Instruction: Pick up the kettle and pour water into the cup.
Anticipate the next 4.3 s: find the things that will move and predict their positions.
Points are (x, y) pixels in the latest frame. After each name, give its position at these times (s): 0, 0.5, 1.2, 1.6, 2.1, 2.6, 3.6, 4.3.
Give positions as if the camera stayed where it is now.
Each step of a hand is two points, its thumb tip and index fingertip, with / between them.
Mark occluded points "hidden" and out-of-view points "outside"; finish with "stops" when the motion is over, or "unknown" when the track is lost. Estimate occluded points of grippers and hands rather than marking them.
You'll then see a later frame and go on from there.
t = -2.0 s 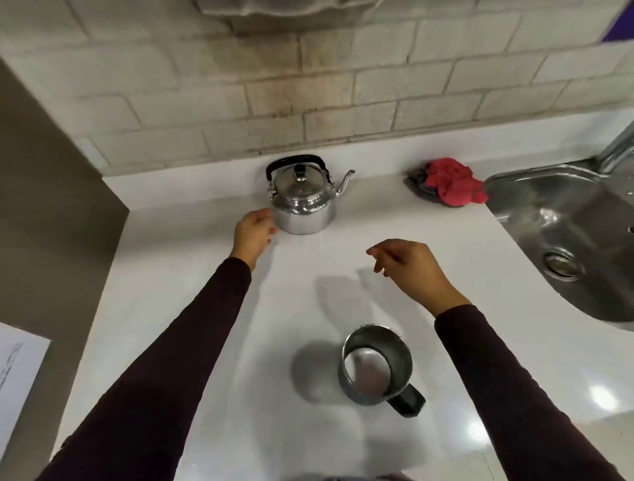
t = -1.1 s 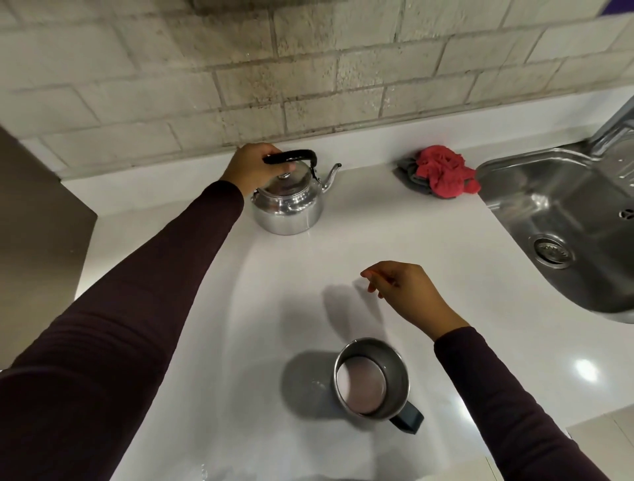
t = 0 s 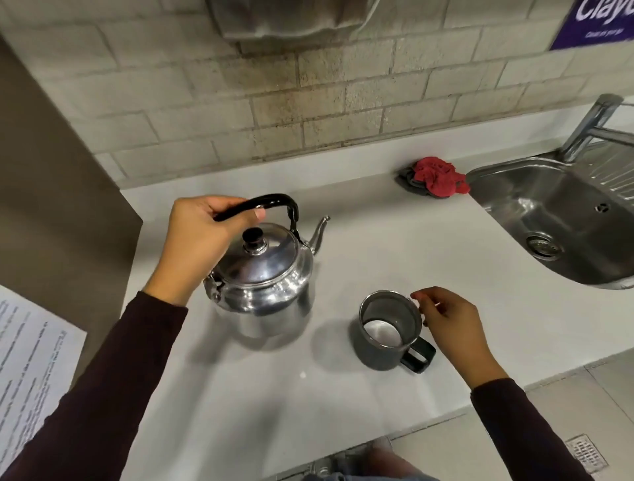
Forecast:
silver kettle with black handle: (261, 279) (280, 350) (296, 394) (289, 393) (284, 398) (282, 400) (259, 393) (267, 393)
left hand: (264, 210)/(260, 196) (292, 284)/(300, 276) (332, 313)/(346, 296) (334, 314)/(351, 293) (352, 319)/(354, 299) (352, 323)/(352, 294) (324, 310)/(339, 286) (324, 314)/(331, 286)
right hand: (418, 295)/(409, 302) (422, 323)/(410, 318) (419, 331)/(408, 320) stops

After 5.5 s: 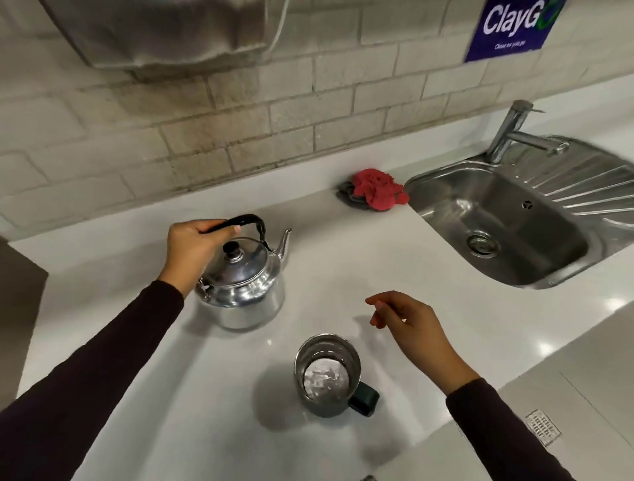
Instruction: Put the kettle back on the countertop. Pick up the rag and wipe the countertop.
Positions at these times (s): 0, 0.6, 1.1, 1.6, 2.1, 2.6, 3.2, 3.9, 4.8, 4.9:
silver kettle with black handle: (240, 282) (273, 214) stops
red rag: (377, 189) (377, 189) (377, 189) (377, 189) (377, 189) (377, 189) (387, 184) (436, 313) (399, 319) (395, 329)
left hand: (242, 226)/(235, 217) (276, 174)/(273, 172) (244, 177)/(251, 172) (266, 231)/(275, 224) (330, 263)/(346, 257) (403, 236)/(421, 229) (407, 238)/(427, 228) (359, 291)/(377, 273) (374, 394)/(389, 383) (367, 383)/(391, 392)
right hand: (377, 303)/(365, 304) (373, 279)/(361, 278) (367, 288)/(354, 288) (364, 282)/(351, 283) (378, 258)/(369, 263) (403, 196)/(396, 198) (402, 165)/(401, 167) (416, 248)/(403, 234) (397, 335)/(378, 308) (397, 343)/(376, 318)

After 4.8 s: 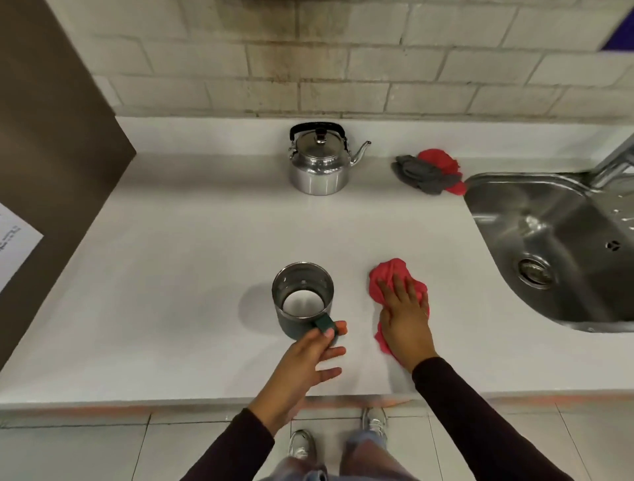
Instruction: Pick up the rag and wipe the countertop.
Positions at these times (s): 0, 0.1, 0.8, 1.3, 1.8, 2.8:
dark green steel mug: (303, 300) (304, 301) (255, 289) (226, 306) (278, 305) (303, 309)
red rag: (396, 294) (388, 300) (299, 328) (289, 334) (366, 301) (396, 303)
left hand: (333, 332)/(351, 330) (331, 321)/(349, 337) (252, 318)/(264, 353) (225, 340)/(237, 373) (279, 332)/(287, 363) (310, 278)/(324, 309)
right hand: (387, 306)/(380, 275) (383, 312)/(373, 283) (277, 289)/(260, 279) (301, 360)/(269, 342) (376, 325)/(358, 304) (401, 282)/(394, 273)

